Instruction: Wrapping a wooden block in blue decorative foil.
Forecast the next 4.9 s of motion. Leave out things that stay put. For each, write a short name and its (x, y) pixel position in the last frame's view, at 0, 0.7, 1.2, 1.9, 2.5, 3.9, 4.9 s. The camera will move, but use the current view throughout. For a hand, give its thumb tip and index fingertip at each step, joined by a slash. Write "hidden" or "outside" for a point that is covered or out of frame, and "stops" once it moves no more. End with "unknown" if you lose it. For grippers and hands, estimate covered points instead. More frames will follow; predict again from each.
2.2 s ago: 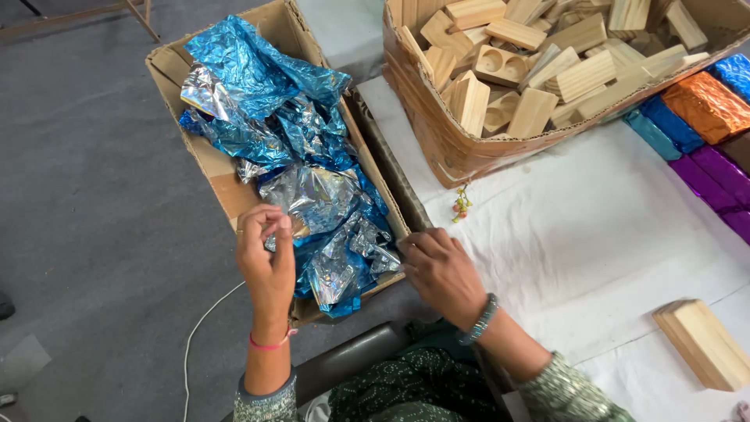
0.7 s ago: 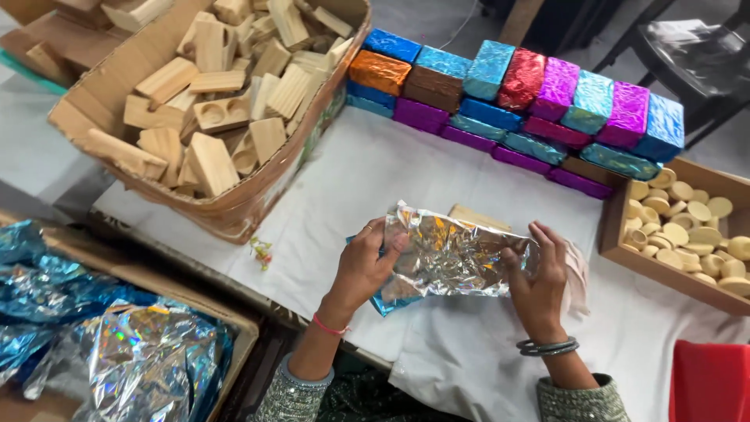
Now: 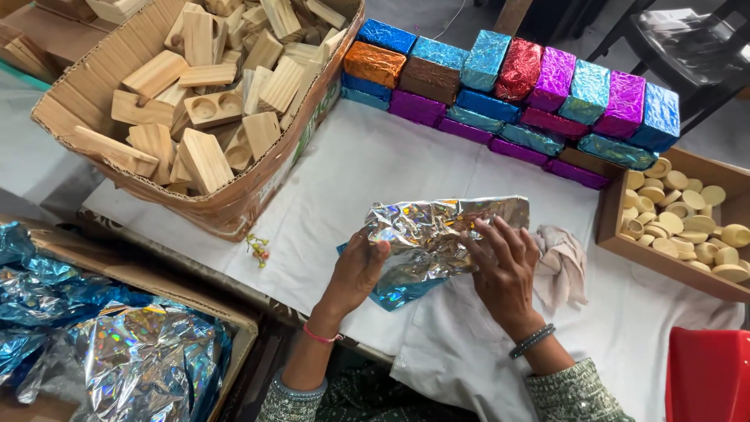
blue and silver foil sheet: (436, 244) (471, 211) (462, 234) (479, 191) (435, 242) (427, 289) (439, 227)
wooden block: hidden hidden hidden hidden hidden (510, 224) (558, 222)
left hand: (383, 240)/(389, 235) (399, 264)/(394, 222) (420, 221)/(418, 230) (385, 183)/(387, 170) (342, 204)/(346, 179) (381, 206)/(385, 178) (424, 207)/(423, 189)
right hand: (473, 257)/(464, 232) (519, 251)/(516, 248) (536, 266)/(533, 268) (580, 228)/(582, 220) (559, 236)/(558, 227) (505, 239)/(521, 206) (469, 261)/(472, 232)

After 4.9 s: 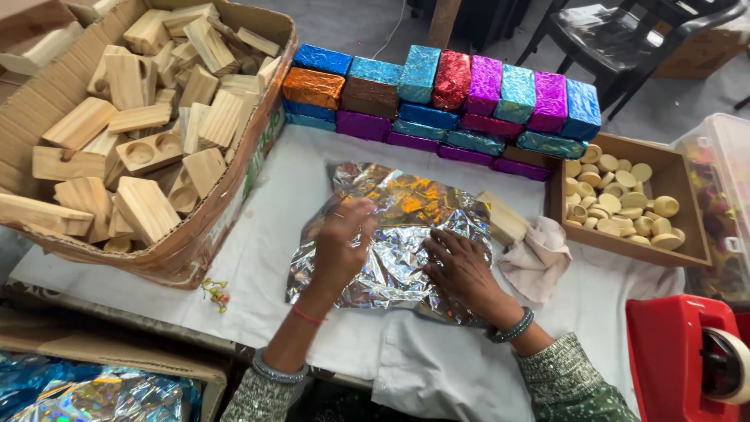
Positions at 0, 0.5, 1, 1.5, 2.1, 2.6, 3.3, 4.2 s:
blue and silver foil sheet: (393, 240) (395, 242) (393, 239) (387, 246) (405, 245) (421, 244) (419, 243) (411, 246)
wooden block: (504, 219) (493, 214) (493, 196) (394, 229) (411, 235) stops
left hand: (373, 224)/(371, 206) (410, 263)/(392, 219) (413, 276)/(400, 224) (335, 213)/(327, 200) (322, 220)/(305, 186) (330, 199)/(326, 175) (349, 196)/(340, 180) (402, 245)/(402, 203)
right hand: (427, 269)/(426, 240) (497, 237)/(510, 201) (495, 221)/(522, 186) (407, 249)/(409, 211) (478, 225)/(495, 195) (509, 234)/(518, 207) (429, 251)/(425, 212) (441, 267)/(447, 228)

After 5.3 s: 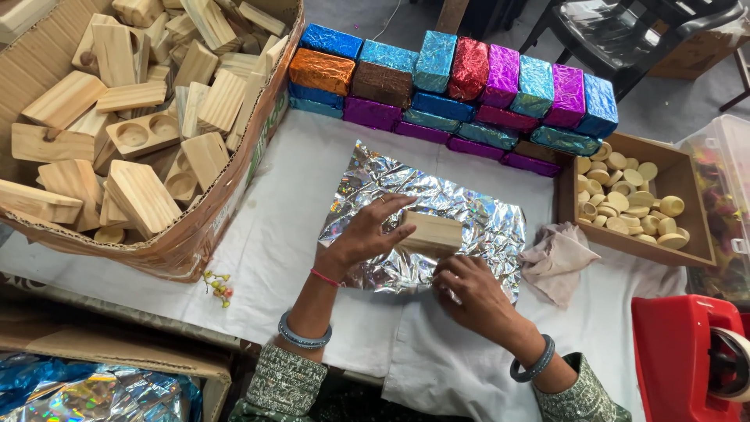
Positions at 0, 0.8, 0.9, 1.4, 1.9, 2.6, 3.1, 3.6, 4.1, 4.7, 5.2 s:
blue and silver foil sheet: (422, 229) (422, 230) (422, 230) (429, 208) (435, 213) (436, 207) (433, 210) (430, 212) stops
left hand: (414, 228)/(415, 198) (403, 215)/(405, 216) (397, 206)/(405, 205) (391, 242)/(403, 229) (384, 209)/(381, 206) (393, 211)/(382, 203) (387, 264)/(395, 189) (368, 221)/(366, 215) (354, 201)/(353, 203) (348, 205)/(337, 210) (324, 176)/(337, 181)
right hand: (438, 298)/(437, 284) (434, 316)/(433, 275) (433, 324)/(426, 283) (465, 245)/(459, 233) (498, 248)/(491, 221) (459, 232)/(462, 222) (462, 224)/(463, 219) (462, 224)/(464, 222) (466, 220)/(467, 213) (435, 244)/(434, 214) (435, 242)/(435, 213)

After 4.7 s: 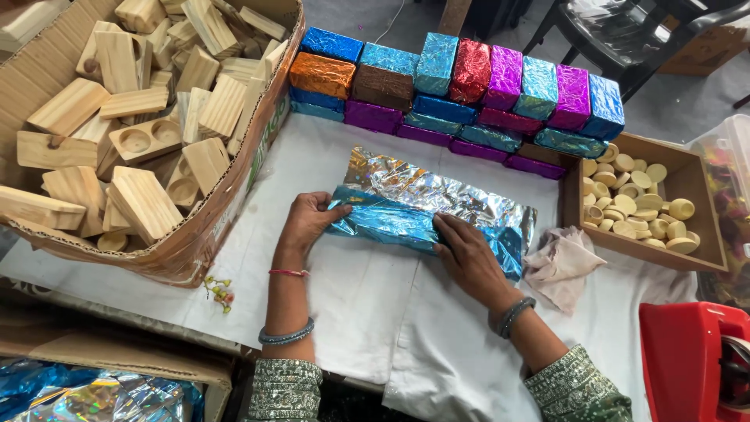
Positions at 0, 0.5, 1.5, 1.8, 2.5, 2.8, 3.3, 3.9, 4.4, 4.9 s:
blue and silver foil sheet: (424, 213) (428, 213) (432, 213) (434, 213) (432, 216) (431, 216) (430, 218) (427, 220) (427, 224) (429, 228)
left hand: (349, 209)/(339, 213) (325, 181)/(338, 185) (431, 258)/(428, 214) (416, 220)/(410, 200) (431, 239)/(436, 221) (432, 239)/(437, 223) (430, 240)/(437, 223) (430, 242)/(435, 224) (431, 243)/(433, 221) (432, 242)/(418, 203)
right hand: (436, 247)/(436, 217) (437, 246)/(436, 216) (438, 255)/(446, 221) (439, 255)/(447, 224) (494, 265)/(503, 241) (509, 244)/(504, 228) (499, 243)/(500, 240) (456, 196)/(462, 181) (452, 214)/(452, 210) (442, 244)/(440, 236)

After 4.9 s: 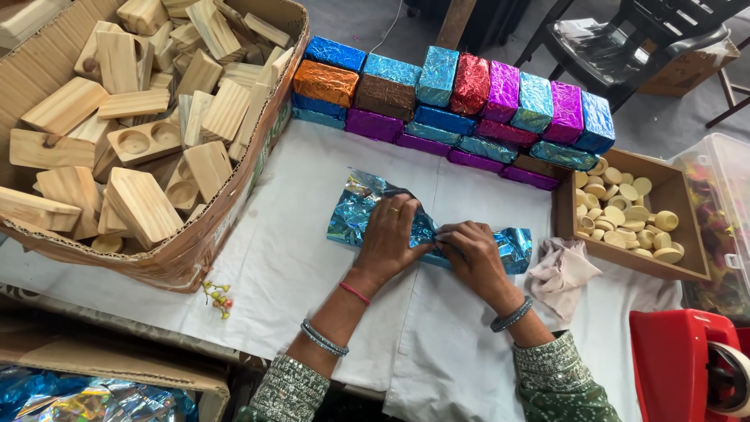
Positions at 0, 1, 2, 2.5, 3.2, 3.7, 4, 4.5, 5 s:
pale pink cloth: (560, 277) (560, 277) (560, 277) (560, 277) (560, 277) (618, 279) (606, 288) stops
left hand: (431, 246)/(418, 207) (365, 218)/(372, 218) (417, 261)/(426, 242) (416, 256)/(427, 244) (417, 256)/(428, 243) (415, 253)/(426, 243) (415, 260)/(426, 241) (431, 245)/(430, 220) (420, 245)/(425, 222)
right hand: (442, 247)/(440, 239) (440, 256)/(440, 247) (442, 262)/(442, 252) (486, 239)/(483, 211) (481, 299)/(474, 277) (528, 277)/(526, 269) (452, 263)/(449, 244) (442, 262)/(451, 234) (452, 248)/(453, 238)

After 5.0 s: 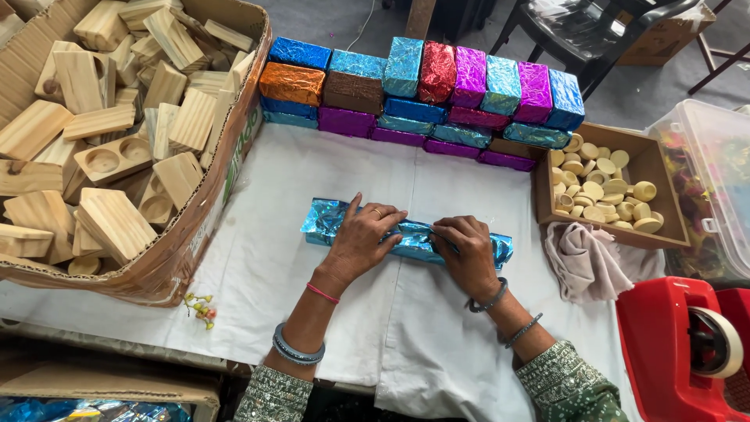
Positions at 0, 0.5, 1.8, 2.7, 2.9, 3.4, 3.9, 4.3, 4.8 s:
left hand: (401, 238)/(404, 214) (381, 221)/(390, 220) (344, 219)/(356, 195) (308, 205)/(311, 206) (283, 197)/(286, 194) (293, 192)/(287, 205) (306, 205)/(303, 213) (334, 233)/(324, 232) (313, 234)/(300, 215)

